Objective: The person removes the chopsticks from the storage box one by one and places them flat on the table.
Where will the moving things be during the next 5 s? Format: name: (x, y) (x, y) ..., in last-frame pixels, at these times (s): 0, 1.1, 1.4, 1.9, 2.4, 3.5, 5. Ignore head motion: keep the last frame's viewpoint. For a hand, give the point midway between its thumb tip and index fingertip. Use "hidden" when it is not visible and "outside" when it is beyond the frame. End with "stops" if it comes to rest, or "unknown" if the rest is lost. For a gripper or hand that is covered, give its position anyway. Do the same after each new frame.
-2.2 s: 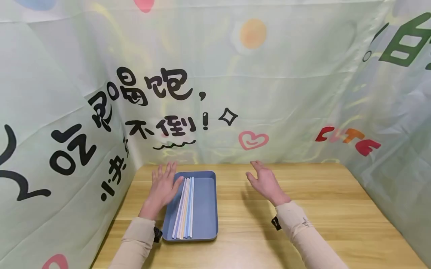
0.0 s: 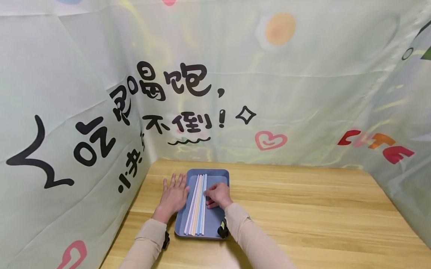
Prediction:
pale pink chopstick: (205, 203) (207, 203) (208, 203) (209, 201) (217, 195) (238, 200) (241, 206)
right hand: (209, 194) (211, 195) (210, 195) (211, 192) (219, 184) (241, 191) (241, 198)

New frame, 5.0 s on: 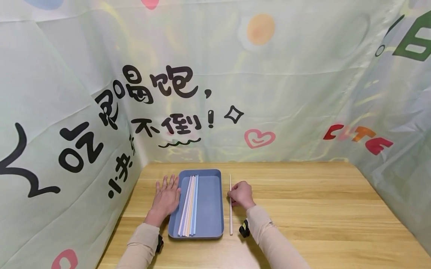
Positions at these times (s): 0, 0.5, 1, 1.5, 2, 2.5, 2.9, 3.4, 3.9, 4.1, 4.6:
right hand: (233, 197) (233, 195) (230, 187) (218, 185) (205, 189) (201, 193) (200, 195) (198, 197) (200, 196) stops

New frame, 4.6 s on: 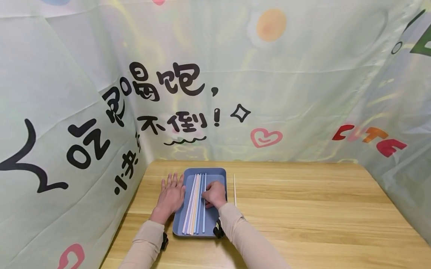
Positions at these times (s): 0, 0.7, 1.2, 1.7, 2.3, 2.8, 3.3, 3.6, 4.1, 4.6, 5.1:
light blue chopstick: (205, 202) (205, 201) (209, 192) (223, 188) (239, 194) (246, 202) (247, 205) (245, 207) (246, 207) (244, 204) (244, 204)
right hand: (208, 195) (208, 195) (212, 183) (226, 180) (241, 185) (247, 193) (247, 194) (246, 195) (247, 197) (246, 194) (232, 184)

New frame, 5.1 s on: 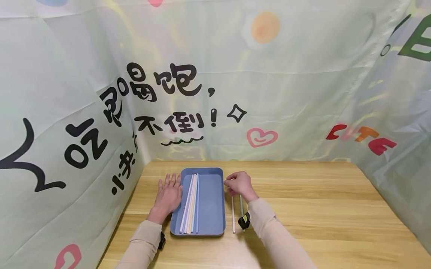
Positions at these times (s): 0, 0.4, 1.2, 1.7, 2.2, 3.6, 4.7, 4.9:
periwinkle chopstick: (198, 202) (198, 202) (198, 202) (198, 202) (198, 202) (202, 198) (231, 190) (237, 191)
right hand: (228, 183) (215, 183) (202, 194) (202, 196) (202, 196) (205, 191) (233, 180) (240, 182)

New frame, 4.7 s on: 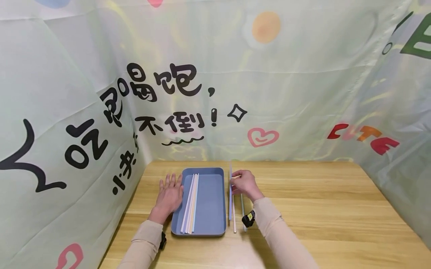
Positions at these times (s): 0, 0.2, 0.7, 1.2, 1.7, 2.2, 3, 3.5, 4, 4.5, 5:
periwinkle chopstick: (231, 190) (237, 191) (248, 197) (253, 201) stops
right hand: (234, 180) (241, 182) (251, 188) (256, 192) (256, 193) (254, 194) (223, 183) (209, 192) (200, 199) stops

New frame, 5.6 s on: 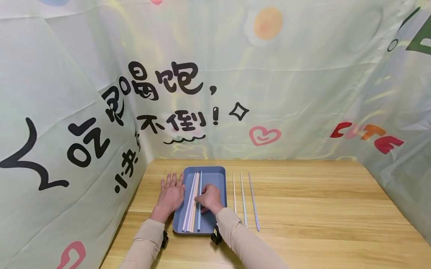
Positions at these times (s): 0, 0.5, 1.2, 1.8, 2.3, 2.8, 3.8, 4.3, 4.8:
light blue chopstick: (200, 200) (203, 195) (217, 187) (244, 189) (255, 193) (262, 198) stops
right hand: (202, 199) (206, 192) (220, 184) (246, 186) (257, 190) (264, 196) (265, 197) (249, 185) (226, 182)

